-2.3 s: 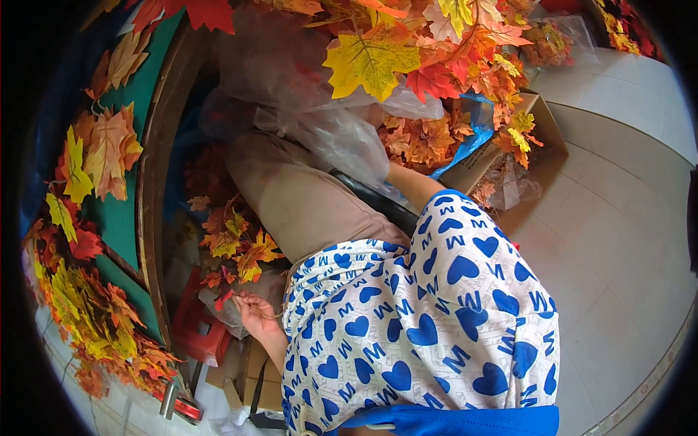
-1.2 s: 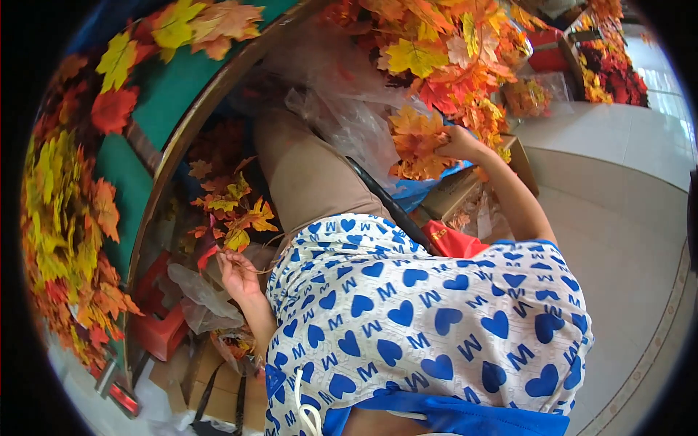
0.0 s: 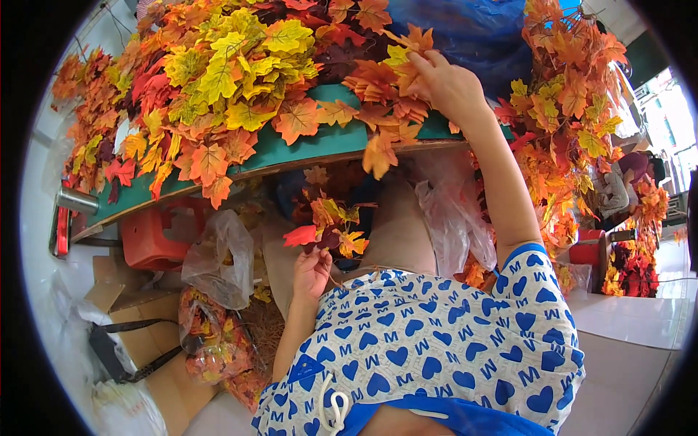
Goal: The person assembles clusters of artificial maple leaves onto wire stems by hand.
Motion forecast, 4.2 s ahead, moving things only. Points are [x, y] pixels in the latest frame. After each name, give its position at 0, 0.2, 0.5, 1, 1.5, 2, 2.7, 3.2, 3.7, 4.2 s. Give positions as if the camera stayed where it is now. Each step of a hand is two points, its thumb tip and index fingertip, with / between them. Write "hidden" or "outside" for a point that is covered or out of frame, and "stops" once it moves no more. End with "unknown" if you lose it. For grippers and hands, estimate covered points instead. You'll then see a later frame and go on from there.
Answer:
wire stem garland with mixed maple leaves: [327, 227] [328, 226] [319, 225] [317, 228] [319, 226] [311, 213] [299, 216] [297, 210] [292, 210] [290, 212]
handful of orange maple leaves: [393, 93] [391, 91] [400, 107] stops
golden-orange two-leaf sprig: hidden hidden hidden [466, 30] [443, 31] [314, 174] [360, 186] [339, 213] [333, 192] [325, 202]
left hand: [316, 249]/[316, 240] [318, 249]/[321, 237] [302, 244]/[310, 233] [305, 244]/[305, 236] [306, 240]/[307, 233] [306, 228]/[306, 213] [292, 222]/[291, 216] [310, 228]/[314, 214] [314, 228]/[308, 215] [322, 229]/[310, 217]
right hand: [416, 93]/[415, 58] [431, 73]/[417, 62] [440, 54]/[437, 43] [460, 41]/[461, 27] [448, 34]/[441, 24] [327, 167]/[328, 159] [356, 198]/[355, 186] [340, 224]/[339, 226] [336, 204]/[334, 200] [331, 213]/[326, 212]

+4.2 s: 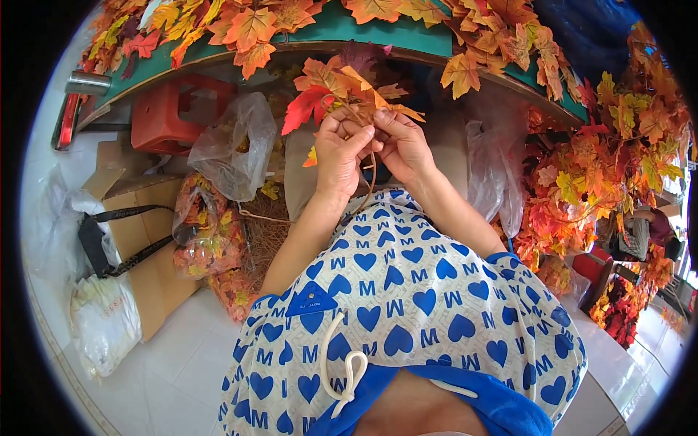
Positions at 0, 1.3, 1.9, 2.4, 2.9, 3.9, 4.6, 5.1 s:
wire stem garland with mixed maple leaves: [336, 98] [362, 100] [366, 102] [363, 113] [332, 102] [315, 92] stops
golden-orange two-leaf sprig: [382, 98] [370, 127] [374, 127] [353, 129] hidden hidden hidden hidden
yellow two-leaf sprig: hidden hidden hidden hidden hidden [366, 79] [360, 88] [361, 93]
left hand: [369, 127]/[359, 111] [357, 137]/[357, 124] [363, 144]/[367, 136] [338, 157]/[340, 147] [303, 138]/[304, 129] [347, 130]/[340, 113] [349, 134]/[341, 113] [352, 137]/[345, 115]
right hand: [383, 112]/[378, 110] [372, 137]/[373, 130] [376, 139]/[379, 133] outside unknown

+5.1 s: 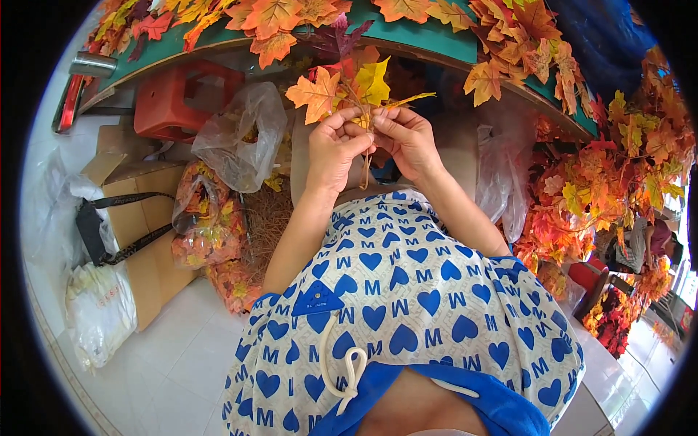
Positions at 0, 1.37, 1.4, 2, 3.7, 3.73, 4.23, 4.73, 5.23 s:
wire stem garland with mixed maple leaves: [340, 85] [359, 95] [361, 93] [338, 100] [323, 103] [323, 104] [319, 105] [326, 107] [325, 105]
yellow two-leaf sprig: [384, 89] [391, 99] [394, 100] [357, 97] [345, 100] [344, 101] [330, 89] [342, 96] [341, 94]
coral-orange two-leaf sprig: hidden hidden hidden hidden outside outside [379, 98] [388, 104] [387, 104]
left hand: [372, 134]/[366, 111] [363, 128]/[379, 122] [363, 128]/[380, 121] [363, 127]/[366, 123] [360, 140]/[358, 131] [358, 137]/[356, 128] [372, 130]/[365, 122] [381, 134]/[373, 126] [377, 131]/[371, 123]
right hand: [382, 117]/[379, 113] [382, 140]/[377, 133] [386, 138]/[380, 133] outside outside outside [391, 117]/[390, 112] [399, 120]/[396, 120] [396, 119]/[395, 119]

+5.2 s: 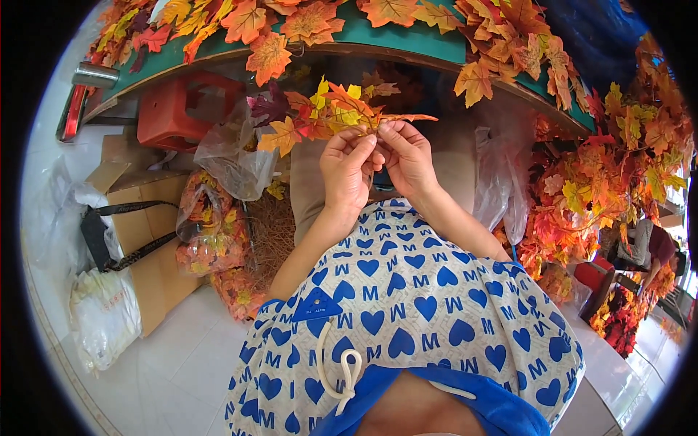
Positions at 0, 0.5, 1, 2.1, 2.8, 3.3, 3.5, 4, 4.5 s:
wire stem garland with mixed maple leaves: [318, 114] [348, 94] [368, 115] [371, 112] [359, 98] [361, 98] [362, 95] stops
yellow two-leaf sprig: [333, 104] [363, 93] [382, 105] [395, 123] [393, 96] [395, 93] [397, 90] [401, 91] [405, 87]
coral-orange two-leaf sprig: [378, 111] [367, 124] [358, 124] [341, 94] [319, 84] [327, 82] [327, 82] [330, 81] [338, 77]
tan-orange two-leaf sprig: hidden hidden [579, 84] [581, 90] [438, 79] [382, 101] [383, 99] [388, 101] [389, 106]
left hand: [369, 138]/[363, 130] [365, 148]/[363, 140] [371, 160]/[375, 150] [344, 148]/[348, 134] [347, 123]/[350, 109] [366, 130]/[368, 115] [372, 129]/[371, 113] [376, 129]/[374, 112] [378, 131]/[375, 112]
right hand: [388, 126]/[387, 125] [372, 144]/[375, 139] [379, 139]/[384, 136] [592, 85]/[585, 75] [447, 93]/[442, 87] [388, 115]/[379, 117] [387, 116]/[378, 119] [392, 116]/[384, 120] [389, 123]/[382, 129]

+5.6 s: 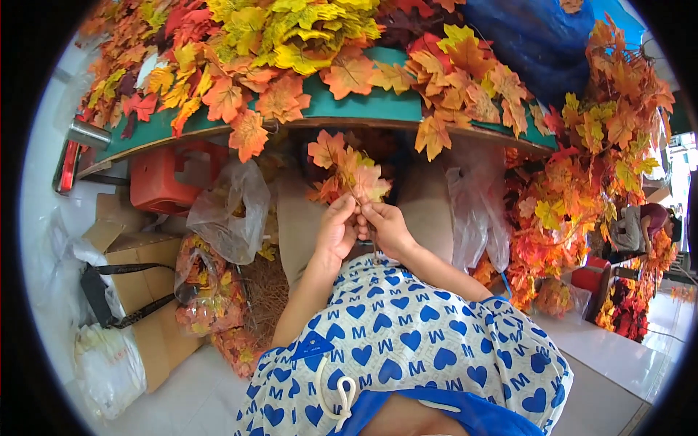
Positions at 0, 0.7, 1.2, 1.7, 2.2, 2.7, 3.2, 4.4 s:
wire stem garland with mixed maple leaves: [344, 172] [337, 191] [333, 178] [341, 170] [309, 177] [312, 178] [312, 183] [564, 183]
coral-orange two-leaf sprig: [327, 150] [319, 157] [313, 161] [320, 148] hidden hidden hidden hidden
tan-orange two-leaf sprig: [365, 180] [357, 199] [351, 187] [363, 181] hidden hidden hidden hidden
red-orange two-leaf sprig: [265, 114] [263, 114] [291, 25] outside [345, 159] [357, 158] [357, 168] hidden
left hand: [350, 198]/[358, 200] [346, 202]/[349, 200] [343, 200]/[346, 201] [350, 204]/[356, 187] [343, 191]/[336, 174] [350, 194]/[340, 180] [348, 194]/[342, 189] [378, 226]/[387, 220]
right hand: [364, 206]/[356, 213] [279, 138]/[275, 126] [321, 25]/[319, 18] outside [359, 173]/[357, 171] [364, 176]/[363, 176] [362, 192]/[362, 189] unknown

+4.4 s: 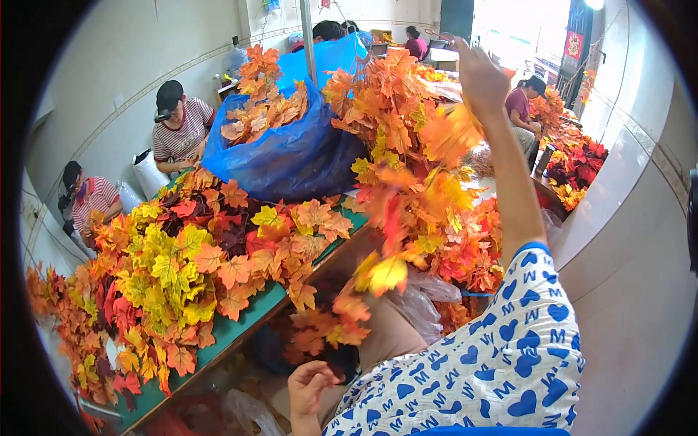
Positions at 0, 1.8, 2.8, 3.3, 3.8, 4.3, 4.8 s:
wire stem garland with mixed maple leaves: [387, 234] hidden [410, 261] [543, 203] hidden hidden hidden
left hand: [321, 373]/[323, 365] [360, 324]/[335, 308] [322, 376]/[318, 371] [314, 383]/[309, 379] outside outside [346, 434]/[346, 435]

